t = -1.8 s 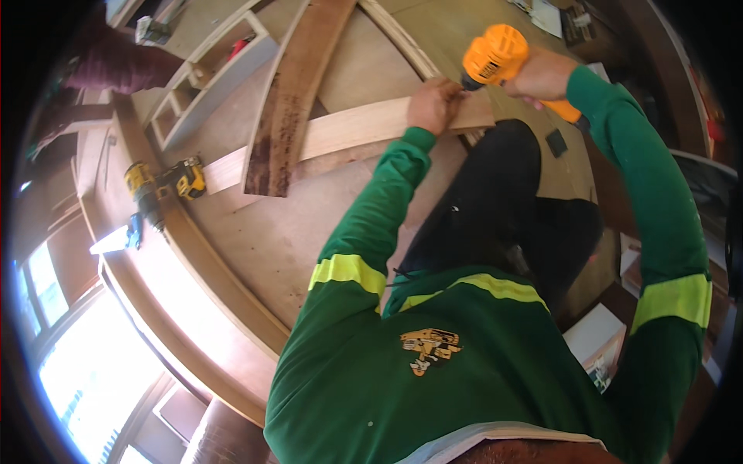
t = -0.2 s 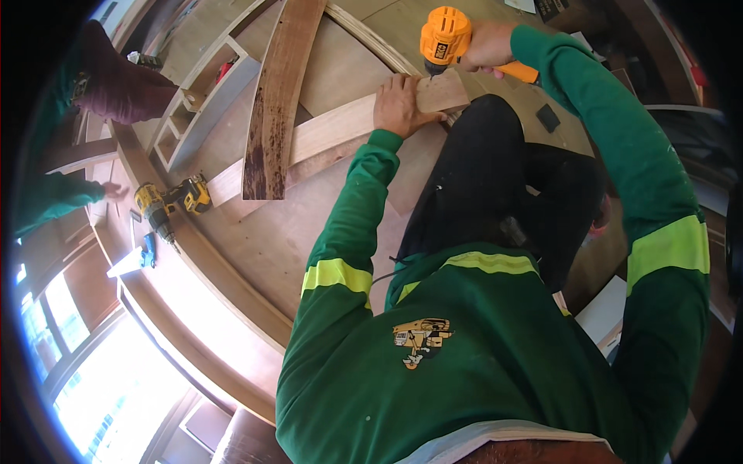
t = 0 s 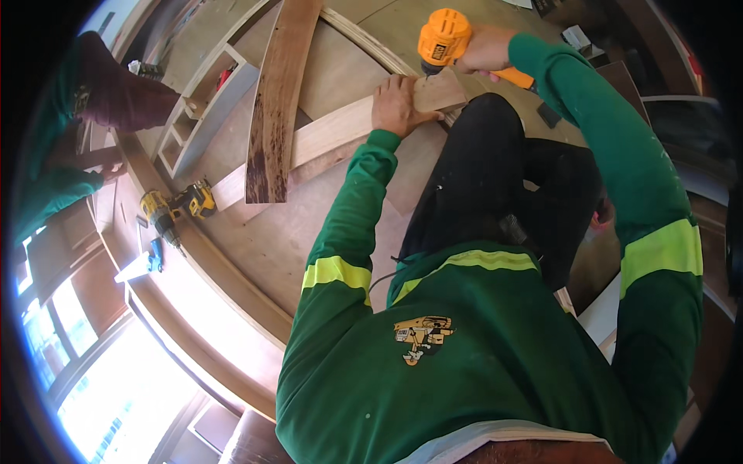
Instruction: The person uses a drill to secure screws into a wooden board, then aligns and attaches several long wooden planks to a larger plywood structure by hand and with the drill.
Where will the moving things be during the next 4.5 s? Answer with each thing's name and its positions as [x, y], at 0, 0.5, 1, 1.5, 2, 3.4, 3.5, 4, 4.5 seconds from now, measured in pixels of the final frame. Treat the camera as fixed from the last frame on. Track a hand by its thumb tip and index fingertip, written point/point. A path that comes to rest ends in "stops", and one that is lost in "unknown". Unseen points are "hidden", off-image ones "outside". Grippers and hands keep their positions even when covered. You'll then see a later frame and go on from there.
orange cordless drill: [449, 41] [440, 50] [411, 197] [387, 202] stops
pale wooden plank: [334, 128] [324, 132] [296, 116] [290, 122] [298, 125] [263, 184] [308, 177] [332, 163] [346, 173]
pinkish wooden plank: [327, 160] [327, 160] [327, 160] [363, 133] [357, 136] [346, 156] [368, 141] [450, 93] [468, 92]
left hand: [442, 117]/[415, 79] [435, 119]/[410, 77] [401, 83]/[378, 49] [396, 77]/[371, 46] [415, 97]/[394, 54] [422, 82]/[387, 50] [437, 123]/[414, 77] [434, 137]/[417, 90] [440, 141]/[418, 98]
right hand: [466, 69]/[464, 65] [458, 72]/[458, 68] [414, 172]/[407, 163] [434, 106]/[446, 86] [450, 90]/[446, 67] [455, 99]/[448, 85] [453, 99]/[444, 85] [453, 103]/[444, 90] [462, 101]/[452, 92]

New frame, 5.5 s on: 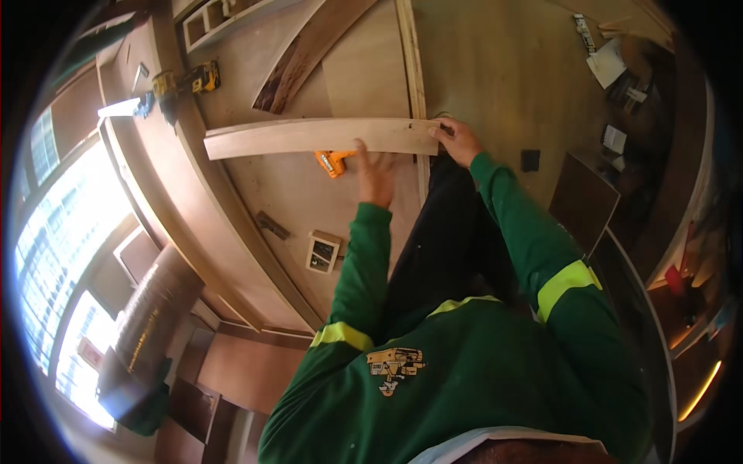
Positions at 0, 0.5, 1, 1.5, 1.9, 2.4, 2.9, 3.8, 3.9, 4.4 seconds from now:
pale wooden plank: [319, 138] [316, 141] [313, 137] [320, 146] [320, 147] [324, 143] [320, 151] [327, 155] [326, 154] [333, 148]
pinkish wooden plank: [319, 122] [311, 121] [315, 122] [320, 124] [324, 124] [328, 121] [324, 127] [320, 128] [319, 129] [359, 127]
small dark screw: [409, 126] [406, 135] [408, 133] [406, 141] [404, 142] [401, 139] [401, 147] stops
left hand: [367, 144]/[367, 137] [387, 139]/[377, 139] [379, 140]/[371, 140] [386, 137]/[379, 137] [381, 140]/[377, 139] [379, 137]/[377, 136] [378, 144]/[375, 141] stops
right hand: [431, 132]/[433, 124] [435, 131]/[431, 130] [431, 135]/[428, 133] [429, 142]/[425, 138] [433, 143]/[424, 139] [431, 154]/[419, 136] [432, 150]/[415, 135] [433, 144]/[421, 133] [435, 146]/[422, 134] [436, 142]/[427, 131]

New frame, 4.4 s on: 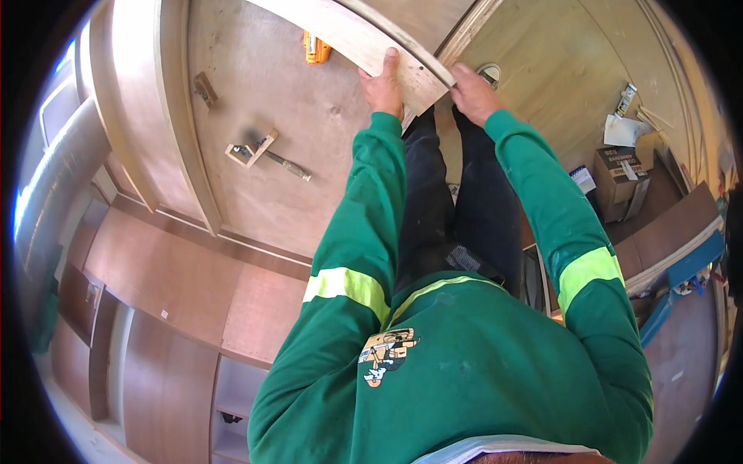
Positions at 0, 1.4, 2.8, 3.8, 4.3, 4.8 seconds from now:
orange cordless drill: [316, 48] [454, 106] [461, 98] [461, 92] [467, 92] [458, 88]
pale wooden plank: [337, 28] [314, 58] [340, 53] stops
small dark screw: [420, 67] [398, 76] stops
left hand: [392, 51]/[374, 48] [368, 66]/[367, 66] [387, 56]/[376, 60] stops
right hand: [452, 85]/[448, 70] [446, 125]/[446, 116] [450, 113]/[454, 110] [452, 102]/[456, 105] [459, 102]/[462, 105] [450, 99]/[453, 103]

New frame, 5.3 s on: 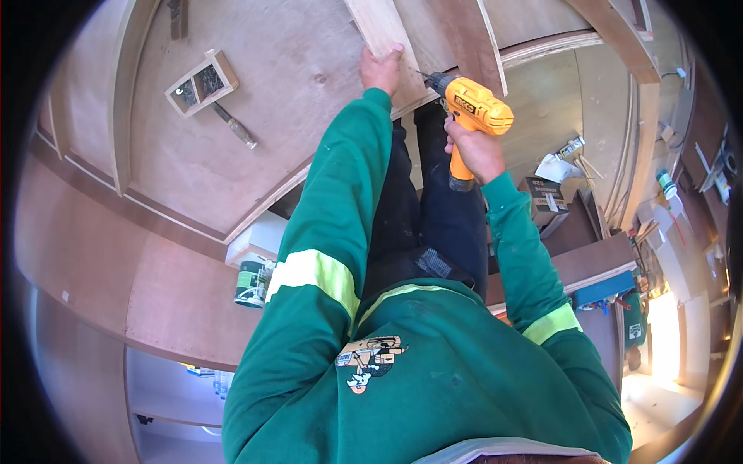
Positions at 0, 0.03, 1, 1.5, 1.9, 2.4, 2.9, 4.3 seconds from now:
orange cordless drill: [471, 111] [473, 110] [485, 106] [484, 102] [495, 120] [538, 136] [530, 92] [486, 162]
pale wooden plank: [375, 20] [375, 20] [374, 22] [367, 19] [371, 2] stops
left hand: [400, 46]/[381, 43] [400, 46]/[381, 43] [404, 47]/[385, 46] [386, 51]/[365, 42] [414, 71]/[414, 61] [421, 73]/[418, 70] [409, 73]/[408, 63] [416, 77]/[417, 74]
right hand: [446, 119]/[446, 121] [447, 119]/[447, 121] [461, 122]/[460, 121] [462, 116]/[461, 116] [469, 132]/[467, 130] [512, 139]/[516, 130] [506, 93]/[514, 86] [469, 163]/[477, 155]

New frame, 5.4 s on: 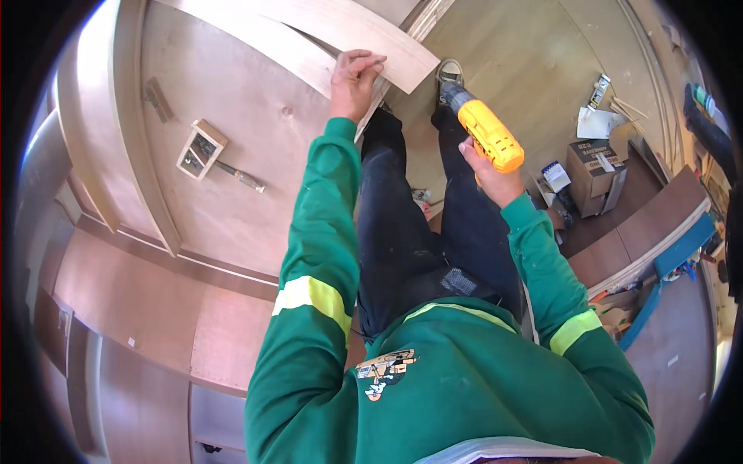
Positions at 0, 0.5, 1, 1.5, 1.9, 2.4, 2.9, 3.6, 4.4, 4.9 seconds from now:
orange cordless drill: [485, 131] [487, 130] [486, 126] [487, 120] [482, 121] [466, 110] [450, 97] [436, 94] [445, 91] [443, 90]
small dark screw: [378, 64] [375, 60] [376, 60] [378, 60] [378, 60] [385, 64] [393, 64] [398, 66] stops
left hand: [378, 66]/[383, 56] [373, 63]/[379, 56] [372, 62]/[379, 57] [375, 62]/[381, 57] [374, 61]/[382, 57] [379, 67]/[387, 59] [384, 69]/[394, 60] [388, 69]/[398, 59] [398, 70]/[404, 59] [396, 70]/[404, 60]
right hand: [464, 150]/[467, 146] [464, 146]/[468, 140] [462, 142]/[465, 135] [464, 138]/[468, 132] [461, 139]/[464, 132] [449, 133]/[452, 120] [441, 120]/[448, 107] [446, 115]/[444, 97] [449, 113]/[449, 95] [447, 116]/[446, 102]

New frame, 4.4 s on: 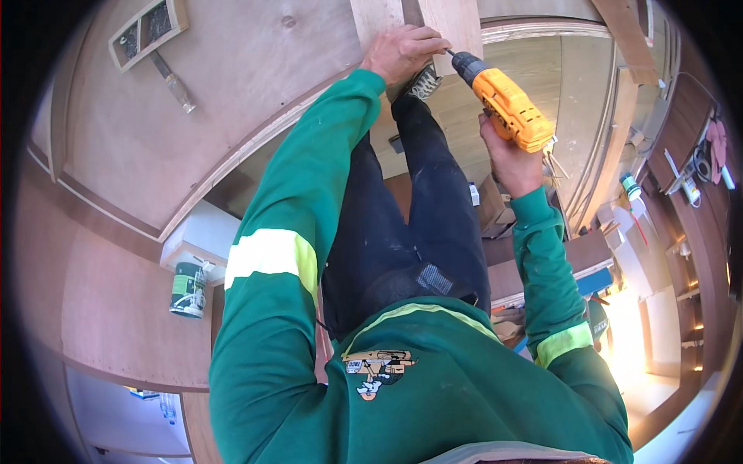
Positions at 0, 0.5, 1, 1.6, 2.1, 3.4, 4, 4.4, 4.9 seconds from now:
orange cordless drill: [506, 107] [502, 104] [500, 101] [488, 102] [491, 98] [523, 47] [530, 9] stops
pale wooden plank: [376, 17] [376, 17] [376, 17] [376, 17] [376, 17] [376, 17] [376, 17] outside outside
pinkish wooden plank: [450, 21] [450, 21] [450, 21] [450, 21] [456, 18] outside outside outside outside
small dark screw: [446, 50] [444, 50] [445, 50] [439, 44] [439, 44] [440, 46] [428, 55] [449, 81] [400, 85]
left hand: [430, 51]/[448, 46] [428, 49]/[446, 46] [424, 48]/[444, 45] [424, 43]/[445, 30] [423, 18]/[439, 10] outside outside [380, 2]/outside [330, 22]/[309, 24]
right hand: [483, 121]/[487, 105] [478, 122]/[478, 109] [476, 118]/[475, 107] [468, 121]/[471, 107] [469, 117]/[472, 102] [515, 63]/[527, 46] [465, 32]/[458, 34] [482, 50]/[475, 68] [433, 56]/[436, 74]

